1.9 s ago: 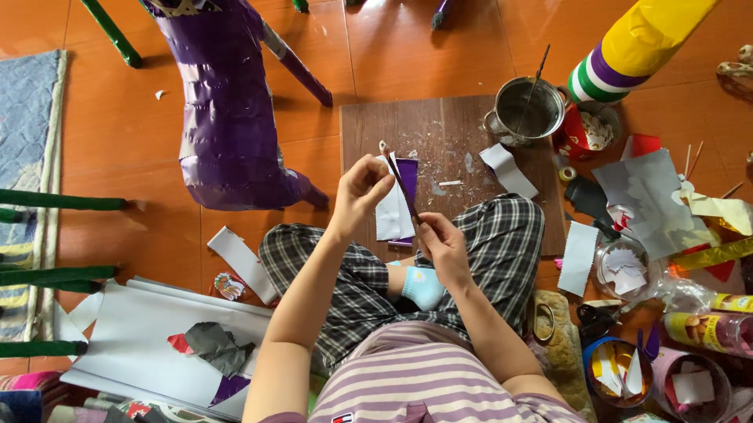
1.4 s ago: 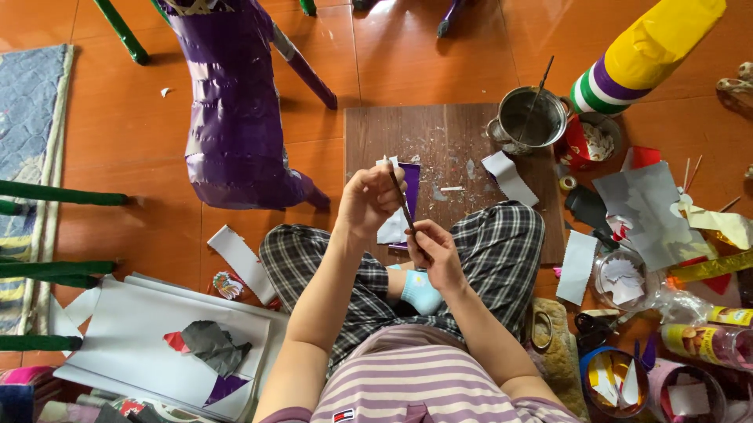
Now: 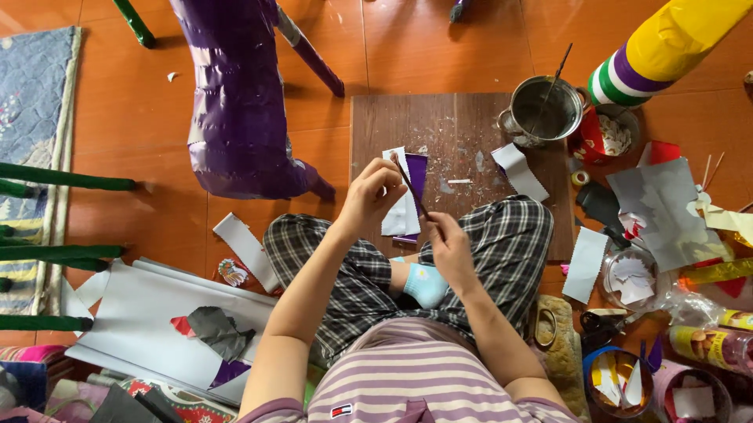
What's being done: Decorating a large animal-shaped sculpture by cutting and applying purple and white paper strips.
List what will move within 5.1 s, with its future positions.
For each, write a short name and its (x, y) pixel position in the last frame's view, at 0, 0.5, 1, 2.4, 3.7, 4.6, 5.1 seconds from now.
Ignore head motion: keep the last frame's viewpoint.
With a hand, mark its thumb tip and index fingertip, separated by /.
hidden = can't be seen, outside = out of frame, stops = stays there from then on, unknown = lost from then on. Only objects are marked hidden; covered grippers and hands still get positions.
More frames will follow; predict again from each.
wooden glue stick with white tip: (411, 188) (415, 195) (424, 210) (405, 194) (497, 158) (532, 131) (532, 131)
purple paper strip with white back: (400, 209) (400, 209) (400, 209) (400, 209) (400, 209) (400, 188) (256, 146)
left hand: (405, 185)/(400, 188) (391, 167)/(395, 174) (392, 185)/(387, 190) (394, 167)/(387, 173) (399, 236)/(396, 220) (380, 201)/(389, 191) (299, 186)/(307, 173)
right hand: (428, 225)/(421, 221) (420, 230)/(409, 232) (436, 222)/(434, 216) (426, 230)/(412, 225) (496, 156)/(496, 151) (406, 177)/(409, 168) (395, 125)/(381, 107)

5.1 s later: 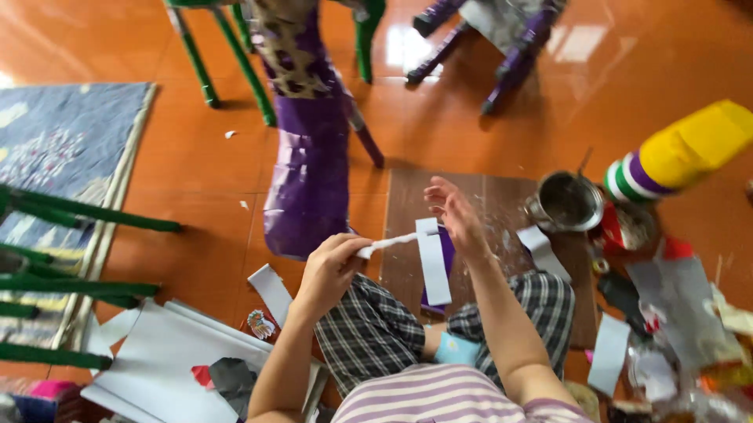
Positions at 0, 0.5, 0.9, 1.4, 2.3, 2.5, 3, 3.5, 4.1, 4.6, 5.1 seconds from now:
purple paper strip with white back: (394, 241) (368, 218) (327, 139) (314, 110) (314, 117) (314, 116) (307, 120) hidden hidden hidden hidden
purple paper strip with white back: (542, 253) (542, 253) (542, 253) (542, 253) (542, 253) (542, 253) (542, 253) (542, 253) (527, 234) (524, 227) (426, 230)
dark purple paper strip: hidden hidden hidden hidden hidden hidden hidden hidden (515, 218) (541, 245) (537, 232)
left hand: (363, 251)/(373, 242) (308, 188)/(314, 187) (265, 129)/(268, 121) (250, 80)/(262, 80) (263, 45)/(282, 50) (263, 53)/(278, 47) (271, 55)/(284, 64) (322, 145)/(326, 136) (404, 245)/(405, 247) (424, 253)/(425, 243) (410, 242)/(414, 233)
right hand: (446, 204)/(431, 187) (358, 214)/(344, 185) (353, 104)/(349, 100) (340, 62)/(338, 77) (334, 64)/(325, 48) (336, 60)/(321, 46) (328, 61)/(318, 47) (402, 240)/(399, 235) (522, 231)/(526, 227) (512, 229)/(515, 226) (500, 208)/(501, 210)

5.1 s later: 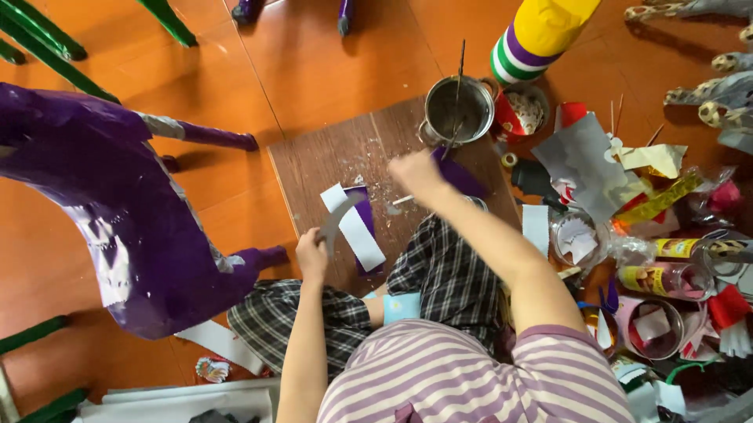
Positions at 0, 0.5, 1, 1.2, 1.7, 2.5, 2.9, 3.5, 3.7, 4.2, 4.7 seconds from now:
wooden glue stick with white tip: (449, 141) (459, 126) (434, 143) (389, 171) (322, 225) (327, 235) (338, 220) (412, 215) (461, 133) (450, 132) (450, 132)
purple paper strip with white back: (339, 216) (331, 226) (321, 230) (304, 228) (284, 242) (287, 242) (296, 241) (314, 237) (315, 252) (311, 287) outside
left hand: (326, 240)/(326, 229) (336, 246)/(327, 239) (325, 241)/(324, 240) (329, 238)/(328, 235) (339, 243)/(338, 239) (331, 244)/(337, 243) (332, 245)/(335, 244) (309, 229)/(315, 223) (304, 234)/(310, 224) (302, 239)/(294, 218) (147, 290)/(132, 282)
right hand: (401, 170)/(403, 173) (468, 154)/(473, 152) (439, 164)/(430, 167) (408, 189)/(401, 187) (351, 244)/(335, 233) (356, 257)/(341, 239) (363, 243)/(348, 230) (425, 232)/(411, 219) (468, 163)/(470, 148) (331, 218)/(328, 213) (230, 234)/(226, 226)

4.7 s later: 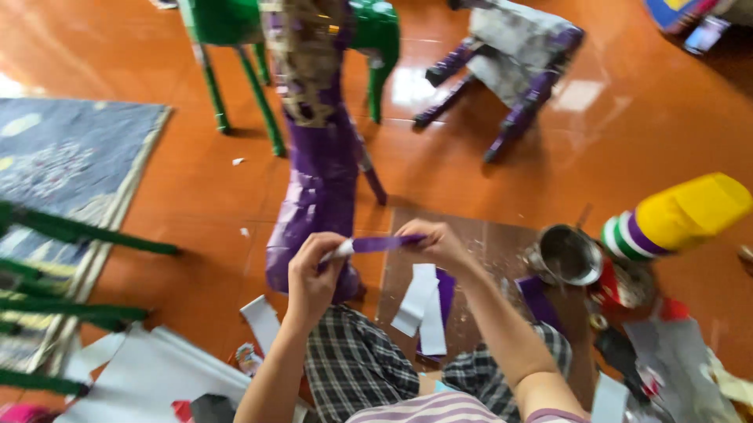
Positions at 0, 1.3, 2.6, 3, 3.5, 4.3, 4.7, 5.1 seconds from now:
wooden glue stick with white tip: (562, 269) (562, 269) (562, 269) hidden hidden (547, 249) (540, 251) (517, 252)
purple paper strip with white back: (374, 244) (324, 121) (316, 117) hidden hidden hidden hidden hidden
purple paper strip with white back: (413, 303) (413, 303) (413, 303) (413, 303) (415, 289) (418, 287) (417, 283) (414, 281)
left hand: (344, 254)/(348, 242) (283, 83)/(291, 86) (268, 82)/(299, 74) (373, 232)/(382, 223) (409, 302)/(392, 293) (408, 299)/(404, 290) (409, 297)/(404, 289) (408, 297)/(401, 284)
right hand: (399, 249)/(399, 243) (355, 91)/(348, 97) (352, 114)/(347, 89) (399, 294)/(398, 287) (520, 272)/(517, 273) (539, 273)/(545, 266) (536, 277)/(526, 275) (521, 278)/(513, 276)

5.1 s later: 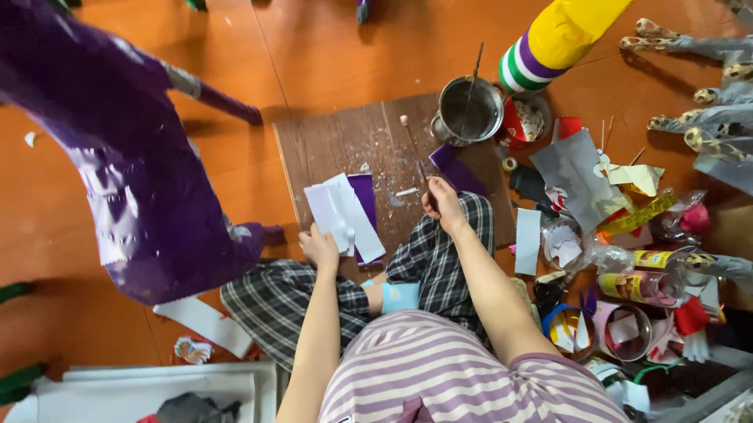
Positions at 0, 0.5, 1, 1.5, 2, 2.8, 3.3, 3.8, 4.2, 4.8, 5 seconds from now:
wooden glue stick with white tip: (418, 159) (340, 217) (322, 222) (349, 260) (315, 213) (329, 199) (461, 128) (455, 132) stops
purple paper strip with white back: (328, 216) (325, 216) (325, 219) (316, 217) (319, 221) (320, 219) (325, 216) (325, 197) (334, 205) (334, 211) (322, 232)
left hand: (329, 235)/(316, 225) (324, 231)/(320, 222) (329, 234)/(328, 233) (319, 230)/(320, 231) (319, 234)/(318, 235) (321, 234)/(320, 235) (327, 225)/(323, 225) (322, 215)/(328, 205) (325, 217)/(332, 208) (328, 232)/(331, 223) (301, 236)/(308, 226)
right hand: (430, 180)/(423, 180) (372, 232)/(369, 226) (352, 237)/(343, 228) (374, 275)/(366, 270) (337, 233)/(320, 222) (353, 222)/(337, 213) (465, 149)/(463, 138) (353, 228)/(345, 228) (352, 225)/(352, 226) (348, 221)/(346, 224) (333, 234)/(323, 208)

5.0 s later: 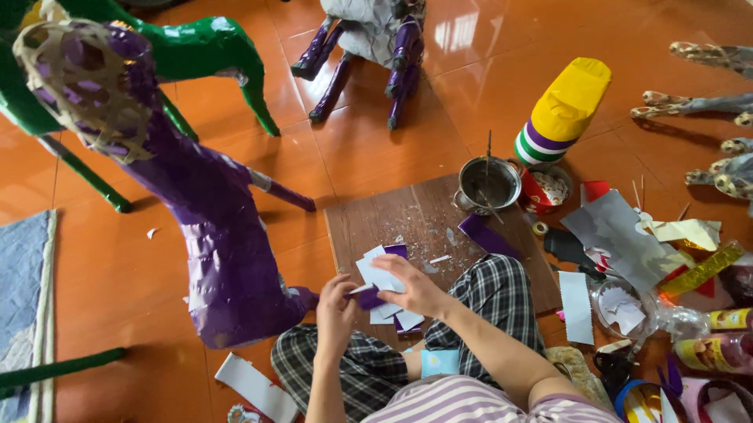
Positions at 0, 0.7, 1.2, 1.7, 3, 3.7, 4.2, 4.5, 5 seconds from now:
purple paper strip with white back: (369, 294) (175, 219) (144, 151) (147, 156) (139, 162) (126, 161) (133, 162) (135, 159) (138, 152)
left hand: (352, 299)/(358, 289) (116, 251)/(131, 244) (83, 155)/(98, 149) (88, 144)/(102, 140) (62, 162)/(105, 136) (155, 161)/(56, 150) (173, 156)/(60, 152) (70, 164)/(91, 134) (73, 144)/(110, 115)
right hand: (378, 295)/(369, 272) (227, 176)/(224, 166) (168, 120)/(164, 121) (170, 120)/(168, 132) (161, 123)/(163, 127) (168, 131)/(160, 124) (144, 125)/(147, 129) (166, 144)/(162, 114) (159, 131)/(161, 104)

